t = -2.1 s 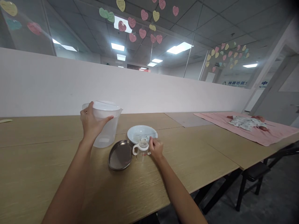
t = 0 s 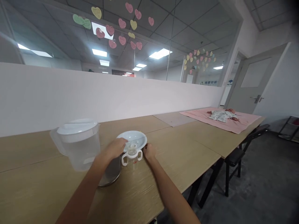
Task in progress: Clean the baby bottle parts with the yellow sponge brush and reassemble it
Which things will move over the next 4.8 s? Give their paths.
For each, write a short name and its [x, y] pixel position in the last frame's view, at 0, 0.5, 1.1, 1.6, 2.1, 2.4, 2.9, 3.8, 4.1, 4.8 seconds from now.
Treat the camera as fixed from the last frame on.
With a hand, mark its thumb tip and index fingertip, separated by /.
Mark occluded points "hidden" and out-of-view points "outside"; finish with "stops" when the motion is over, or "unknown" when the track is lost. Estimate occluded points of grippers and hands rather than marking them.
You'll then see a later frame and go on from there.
yellow sponge brush with green handle: [147, 144] [146, 135] [148, 135] [148, 135] [148, 135] [148, 134] [150, 132] [139, 132] stops
bottle straw with white weighted ball: hidden hidden hidden hidden hidden hidden [129, 145] [125, 133] [127, 132] [125, 129]
left hand: [125, 142]/[129, 141] [126, 146]/[129, 141] [127, 145]/[128, 142] [126, 145]/[128, 147] [128, 145]/[129, 149] [129, 145]/[129, 148] [129, 146]/[127, 148] [130, 132]/[128, 125] [132, 132]/[130, 124] [128, 129]/[127, 124]
right hand: [146, 147]/[144, 147] [149, 143]/[147, 143] [150, 142]/[148, 142] [150, 142]/[148, 142] [150, 142]/[148, 142] [150, 142]/[148, 142] [153, 143]/[151, 142] [150, 137]/[148, 143] stops

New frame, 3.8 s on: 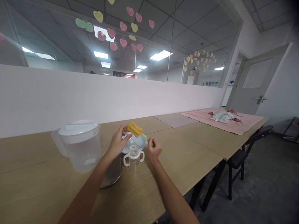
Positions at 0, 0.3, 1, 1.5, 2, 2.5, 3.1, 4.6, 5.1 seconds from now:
yellow sponge brush with green handle: [140, 134] [142, 133] [141, 132] [138, 134] [140, 132] [136, 134] [135, 134] [132, 138] [137, 136]
bottle straw with white weighted ball: [126, 134] [128, 133] [125, 130] [124, 129] [122, 125] [124, 131] [119, 125] [117, 130] [120, 130]
left hand: [131, 134]/[129, 127] [132, 133]/[131, 125] [129, 131]/[128, 126] [127, 129]/[125, 125] [121, 125]/[119, 122] [121, 125]/[122, 124] [112, 120]/[114, 120] [112, 121]/[118, 122] [121, 127]/[121, 126]
right hand: [151, 139]/[149, 145] [152, 139]/[149, 146] [151, 138]/[149, 146] [149, 140]/[148, 147] [151, 139]/[149, 146] [147, 141]/[146, 148] [147, 140]/[146, 147] [145, 142]/[145, 149] [147, 143]/[146, 149]

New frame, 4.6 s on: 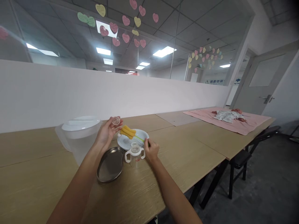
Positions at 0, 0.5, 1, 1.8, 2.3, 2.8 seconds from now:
yellow sponge brush with green handle: [134, 135] [138, 133] [139, 130] [139, 131] [139, 130] [144, 131]
bottle straw with white weighted ball: [118, 126] [120, 126] [121, 129] [109, 155] [105, 164] [100, 172]
left hand: [114, 118]/[119, 119] [122, 124]/[122, 123] [125, 126]/[125, 128] [113, 148]/[114, 149] [114, 159]/[112, 160] [112, 156]/[113, 157]
right hand: [147, 139]/[146, 146] [148, 140]/[147, 146] [147, 139]/[147, 145] [148, 139]/[148, 146] [147, 139]/[148, 146] [152, 138]/[152, 138]

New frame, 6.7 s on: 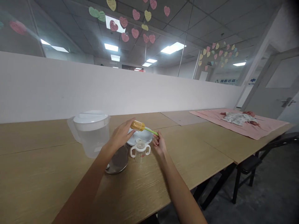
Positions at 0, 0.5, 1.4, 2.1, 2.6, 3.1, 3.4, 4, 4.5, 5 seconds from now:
yellow sponge brush with green handle: [144, 128] [147, 128] [151, 127] [145, 131] [149, 136] [146, 136] [151, 135] [148, 138] [147, 138] [148, 135]
clear plastic bottle cap: [135, 125] [139, 127] [131, 126] [123, 151] [123, 154] hidden hidden hidden hidden hidden
left hand: [134, 130]/[135, 119] [139, 129]/[141, 123] [131, 131]/[132, 123] [123, 151]/[124, 149] [123, 144]/[125, 143] [131, 142]/[135, 144] [132, 143]/[135, 145] [139, 142]/[139, 147] [141, 141]/[142, 147] [139, 137]/[141, 135]
right hand: [158, 130]/[155, 133] [161, 130]/[158, 131] [163, 130]/[161, 132] [161, 130]/[159, 133] [165, 133]/[161, 136] [163, 134]/[160, 136] [169, 136]/[164, 137] [168, 133]/[161, 137] stops

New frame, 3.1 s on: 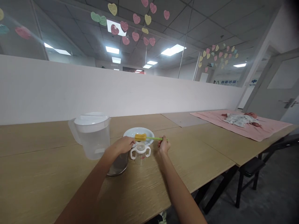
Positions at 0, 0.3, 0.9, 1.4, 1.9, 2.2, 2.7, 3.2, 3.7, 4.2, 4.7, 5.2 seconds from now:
yellow sponge brush with green handle: [147, 138] [151, 137] [149, 139] [147, 139] [149, 137] [149, 134] [151, 133] [151, 134] [150, 136] [150, 137] [151, 133] [149, 140]
clear silicone bottle nipple: hidden hidden hidden [140, 143] [139, 138] [136, 135] [135, 130] [140, 132] [139, 132] [137, 133] [138, 130] [122, 155]
left hand: [132, 144]/[135, 146] [132, 144]/[136, 147] [139, 143]/[139, 148] [142, 143]/[142, 149] [139, 139]/[142, 137] [139, 136]/[140, 136] [137, 132]/[134, 125] [141, 133]/[140, 129] [138, 130]/[138, 128] [136, 130]/[137, 129] [138, 130]/[137, 129] [123, 152]/[123, 151]
right hand: [164, 135]/[161, 138] [170, 137]/[164, 139] [168, 135]/[162, 138] [166, 135]/[160, 139] [167, 136]/[163, 139] [167, 136]/[162, 138] [166, 135]/[163, 138] [166, 136]/[163, 138] [164, 136]/[162, 138] [165, 136]/[163, 139] [167, 136]/[163, 138] [167, 136]/[164, 139]

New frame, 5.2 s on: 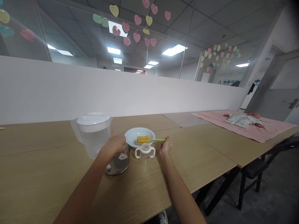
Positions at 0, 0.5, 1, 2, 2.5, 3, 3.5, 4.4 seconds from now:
yellow sponge brush with green handle: [150, 140] [152, 140] [147, 139] [147, 141] [151, 134] [149, 136] [152, 132] hidden
white bottle collar ring: hidden hidden hidden [138, 143] [136, 138] [136, 133] stops
left hand: [124, 151]/[124, 151] [123, 152]/[123, 154] [128, 144]/[127, 147] [137, 145]/[139, 143] [135, 142]/[135, 140] [138, 136]/[136, 136] [138, 137]/[135, 130] [140, 135]/[140, 127]
right hand: [168, 136]/[165, 139] [171, 135]/[165, 138] [159, 133]/[155, 138] [163, 134]/[157, 139] [168, 136]/[165, 139] [166, 135]/[163, 138] [166, 132]/[164, 137] unknown

